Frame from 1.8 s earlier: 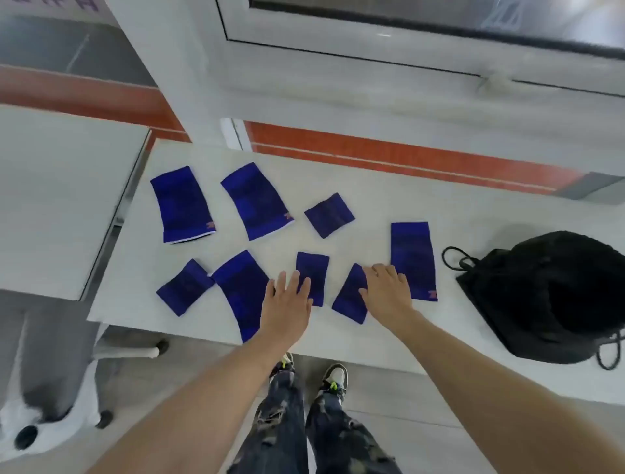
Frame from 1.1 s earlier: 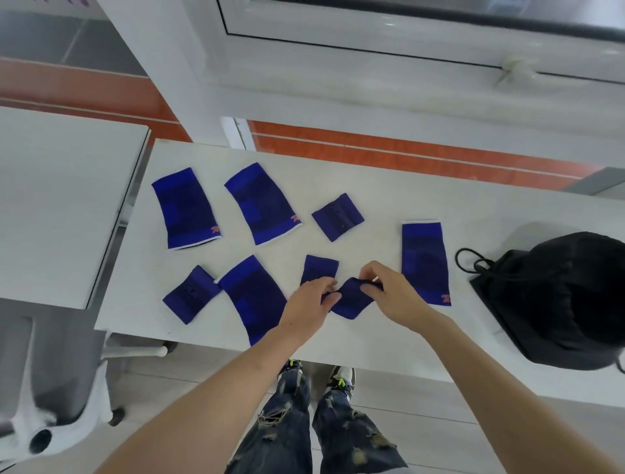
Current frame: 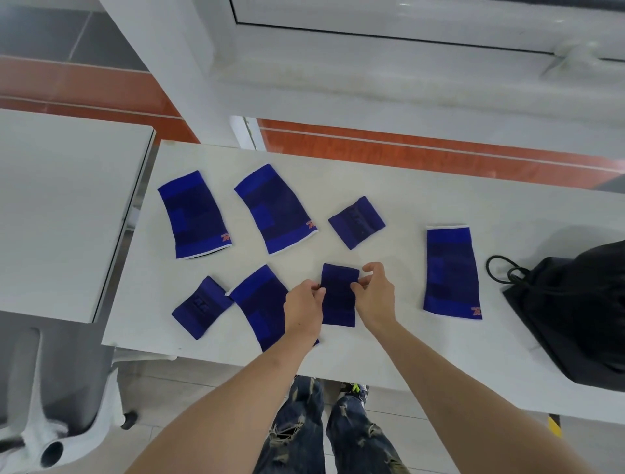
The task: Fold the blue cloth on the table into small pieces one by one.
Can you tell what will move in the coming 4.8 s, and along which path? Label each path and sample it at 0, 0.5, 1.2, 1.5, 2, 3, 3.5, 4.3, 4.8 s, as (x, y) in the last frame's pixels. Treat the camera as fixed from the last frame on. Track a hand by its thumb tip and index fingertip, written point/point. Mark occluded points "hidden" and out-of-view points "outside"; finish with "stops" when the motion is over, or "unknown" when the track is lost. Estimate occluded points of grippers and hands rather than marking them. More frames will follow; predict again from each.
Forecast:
small blue cloth band: (339, 294) (350, 289) (351, 298) (352, 284) (352, 284) (354, 284) (354, 285) (348, 286) (348, 286)
small blue cloth band: hidden (350, 292) (350, 311) (351, 288) (352, 286) (354, 284) (354, 285) (348, 286) (348, 286)
small blue cloth band: (356, 222) (356, 222) (356, 222) (356, 222) (356, 222) (356, 222) (356, 222) (348, 230) (298, 236)
left hand: (321, 287)/(318, 286) (340, 279)/(341, 278) (332, 308)/(339, 296) (338, 291)/(338, 289) (340, 285)/(333, 273) (333, 317)/(347, 284) (339, 290)/(347, 268) (316, 277)/(313, 256) (272, 256)/(269, 242)
right hand: (358, 282)/(364, 270) (365, 272)/(368, 268) (371, 320)/(365, 303) (366, 290)/(365, 289) (365, 282)/(371, 281) (369, 293)/(367, 271) (368, 279)/(370, 267) (360, 231)/(352, 216) (302, 232)/(304, 229)

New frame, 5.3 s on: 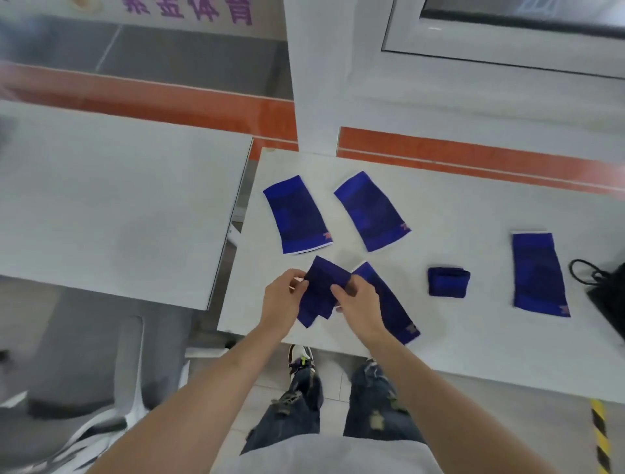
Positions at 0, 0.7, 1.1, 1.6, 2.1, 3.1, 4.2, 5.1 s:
small blue cloth band: (326, 283) (312, 298) (310, 301) (306, 281) (299, 305) (303, 295) stops
large blue cloth sleeve: (389, 305) (389, 305) (389, 305) (389, 305) (389, 305) (389, 305) (389, 305) (371, 308)
left hand: (303, 281)/(308, 278) (294, 293)/(297, 287) (297, 298)/(295, 283) (289, 280)/(297, 273) (280, 319)/(288, 312) (275, 323)/(292, 300) (289, 327)/(295, 293) (329, 313)/(337, 297)
right hand: (335, 287)/(338, 289) (326, 302)/(328, 304) (322, 306)/(326, 300) (319, 280)/(320, 268) (311, 320)/(312, 309) (314, 289)/(324, 284) (321, 299)/(316, 286) (387, 305)/(394, 290)

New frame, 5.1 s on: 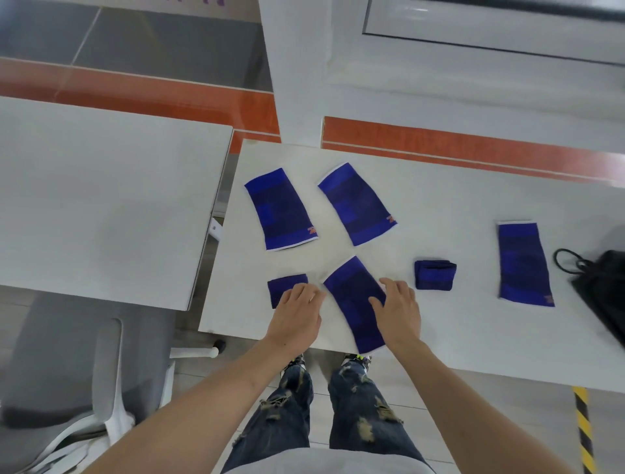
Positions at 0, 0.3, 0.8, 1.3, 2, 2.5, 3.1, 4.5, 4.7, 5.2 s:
large blue cloth sleeve: (357, 303) (366, 301) (379, 263) (297, 221) (275, 204) (275, 202) (277, 205) (278, 203) (282, 203) (289, 203)
left hand: (314, 310)/(322, 293) (332, 313)/(337, 293) (350, 274)/(356, 267) (278, 235)/(275, 220) (259, 223)/(259, 211) (257, 219)/(256, 204) (264, 223)/(266, 205) (262, 223)/(258, 229) (264, 217)/(268, 225) (271, 209)/(260, 216)
right hand: (374, 300)/(381, 284) (383, 298)/(381, 295) (379, 258)/(383, 257) (313, 214)/(310, 197) (294, 200)/(295, 186) (294, 198)/(296, 188) (296, 211)/(300, 202) (298, 200)/(300, 205) (302, 199)/(303, 204) (308, 205)/(314, 196)

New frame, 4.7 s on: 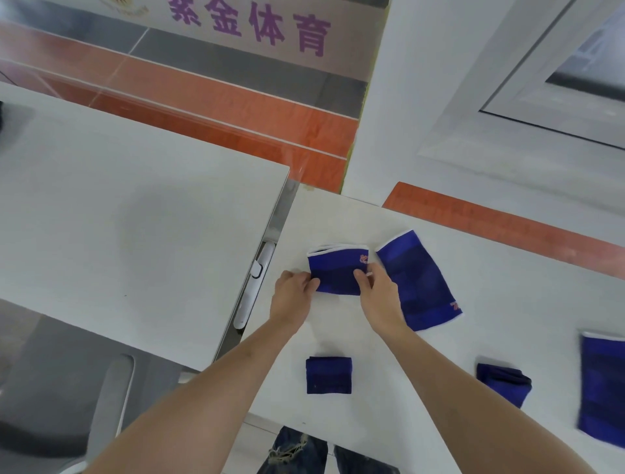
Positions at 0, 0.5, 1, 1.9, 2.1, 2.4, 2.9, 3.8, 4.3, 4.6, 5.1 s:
large blue cloth sleeve: (419, 280) (419, 280) (419, 280) (419, 280) (419, 281) (433, 288) (586, 390) outside (622, 392) stops
left hand: (313, 281)/(315, 290) (322, 272)/(308, 277) (339, 283)/(340, 255) (348, 294)/(351, 278) (367, 297)/(371, 281) (396, 304)/(401, 286) (533, 358)/(523, 346) outside (585, 408)/(610, 371) (579, 405)/(595, 388) (582, 432)/(584, 424)
right hand: (360, 269)/(359, 273) (364, 275)/(373, 266) (359, 282)/(364, 257) (437, 304)/(449, 295) (443, 312)/(460, 307) (465, 312)/(467, 310) (617, 393)/outside outside outside outside outside

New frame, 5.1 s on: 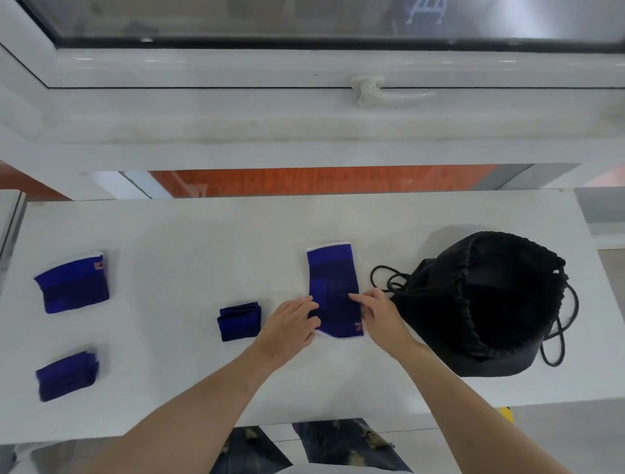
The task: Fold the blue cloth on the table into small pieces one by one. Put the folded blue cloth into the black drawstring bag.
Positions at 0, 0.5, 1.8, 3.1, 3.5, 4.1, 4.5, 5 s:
small blue cloth band: (239, 322) (239, 322) (239, 322) (229, 326) (166, 347) (130, 364) (203, 370) (437, 417)
small blue cloth band: (239, 322) (239, 322) (239, 322) (229, 326) (166, 347) (130, 364) (203, 370) (437, 417)
small blue cloth band: (67, 375) (67, 375) (67, 375) (67, 375) (66, 373) (96, 373) (164, 357) (369, 368)
left hand: (312, 335)/(313, 327) (304, 301)/(303, 303) (323, 298)/(320, 271) (176, 351)/(178, 327) (67, 396)/(68, 364) (74, 392)/(70, 360) (140, 365)/(146, 342) (361, 377)/(363, 350)
right hand: (364, 305)/(354, 297) (344, 314)/(338, 303) (345, 299)/(348, 275) (236, 334)/(235, 306) (172, 354)/(171, 329) (134, 366)/(141, 347) (210, 368)/(214, 358) (442, 417)/(449, 412)

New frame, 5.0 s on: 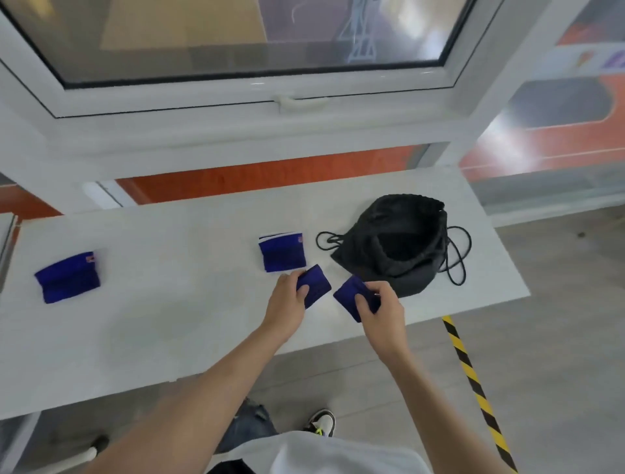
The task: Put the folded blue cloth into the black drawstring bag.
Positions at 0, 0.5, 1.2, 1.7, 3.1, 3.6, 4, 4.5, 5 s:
small blue cloth band: (355, 296) (430, 233) (426, 216) (410, 235) hidden hidden hidden hidden hidden
small blue cloth band: (355, 296) (430, 233) (426, 216) (410, 235) hidden hidden hidden hidden hidden
small blue cloth band: (312, 285) (385, 227) (400, 227) (394, 241) hidden hidden hidden hidden hidden
large blue cloth sleeve: (282, 252) (282, 252) (282, 252) (282, 252) (282, 252) (282, 252) (279, 253) (242, 269) (142, 260)
left hand: (304, 284)/(305, 269) (379, 219)/(377, 211) (394, 230)/(388, 219) (384, 241)/(387, 238) (320, 241)/(311, 230) (252, 271)/(247, 259) (241, 271)/(235, 261) (194, 287)/(187, 278) (76, 287)/(75, 272)
right hand: (360, 297)/(362, 290) (435, 234)/(439, 226) (431, 220)/(427, 208) (419, 232)/(409, 232) (360, 226)/(354, 222) (294, 245)/(290, 239) (284, 243)/(283, 230) (242, 257)/(244, 245) (145, 251)/(148, 245)

